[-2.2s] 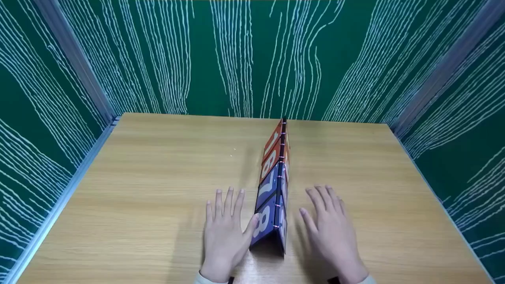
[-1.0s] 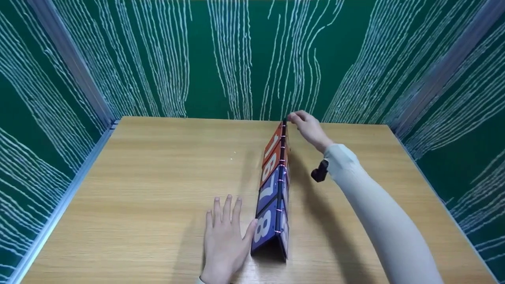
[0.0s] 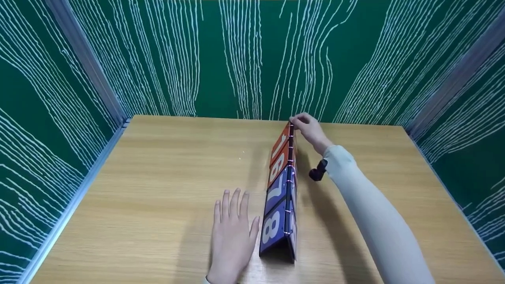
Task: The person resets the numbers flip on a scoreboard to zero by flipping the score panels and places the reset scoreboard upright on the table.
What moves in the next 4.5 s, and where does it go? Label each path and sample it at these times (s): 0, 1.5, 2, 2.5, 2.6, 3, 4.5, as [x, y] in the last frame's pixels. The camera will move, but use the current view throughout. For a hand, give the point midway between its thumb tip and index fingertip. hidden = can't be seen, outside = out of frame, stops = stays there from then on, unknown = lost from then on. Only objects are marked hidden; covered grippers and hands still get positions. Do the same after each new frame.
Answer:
blue number card 8/0: [272, 228] [272, 228] [273, 226] [273, 227] [273, 227] [272, 227] [267, 218]
left hand: [263, 203] [280, 226] [281, 227] [281, 230] [281, 232] [279, 234] [263, 218]

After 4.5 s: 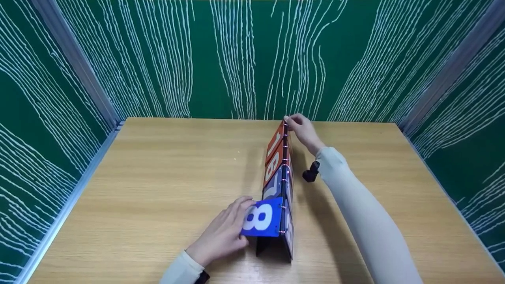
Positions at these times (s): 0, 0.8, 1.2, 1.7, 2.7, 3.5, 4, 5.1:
blue number card 8/0: [263, 217] [258, 214] [253, 211] [252, 205] [259, 198] [276, 196] [314, 209] [314, 230]
left hand: [259, 217] [247, 221] [237, 214] [235, 198] [258, 192] [287, 206] [303, 218] [306, 230]

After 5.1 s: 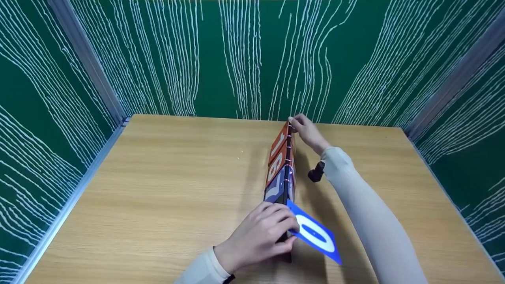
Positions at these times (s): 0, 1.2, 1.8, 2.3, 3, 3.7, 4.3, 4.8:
blue number card 8/0: [314, 232] [291, 222] [291, 221] [291, 229] stops
left hand: [306, 231] [304, 233] [304, 233] [298, 210] [274, 191] [282, 193] stops

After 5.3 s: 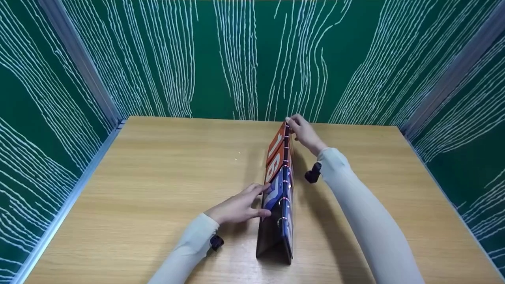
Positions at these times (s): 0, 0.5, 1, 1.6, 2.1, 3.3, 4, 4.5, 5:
blue number card 7/8: [273, 191] [274, 190] [274, 191] [275, 189] [266, 181] [256, 169] [267, 160] [280, 157] [314, 168]
left hand: [281, 196] [282, 194] [282, 199] [279, 195] [268, 188] [250, 174] [270, 170] [291, 179] [307, 193]

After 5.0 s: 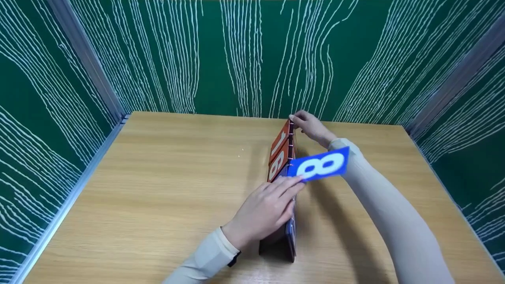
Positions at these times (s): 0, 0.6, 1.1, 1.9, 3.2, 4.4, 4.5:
blue number card 7/8: [319, 166] [323, 177] [323, 181] [295, 184] [295, 189] stops
blue number card 8: [274, 197] [274, 197] [274, 197] [274, 197] [278, 188] stops
left hand: [311, 191] [315, 196] [316, 200] [311, 205] [283, 190] stops

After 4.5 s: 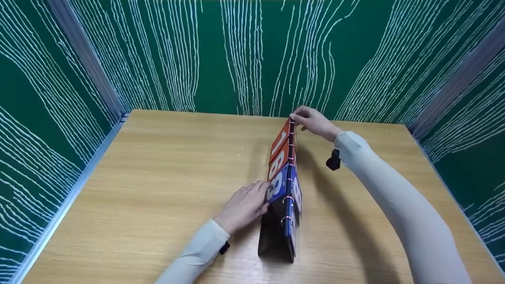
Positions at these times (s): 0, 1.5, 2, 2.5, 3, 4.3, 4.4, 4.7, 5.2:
blue number card 8: [277, 186] [273, 180] [272, 182] [267, 180] [263, 178] [280, 154] [284, 154] [292, 155] [294, 153]
left hand: [280, 192] [269, 184] [267, 190] [257, 187] [250, 186] [285, 170] [292, 173] [300, 181] [300, 186]

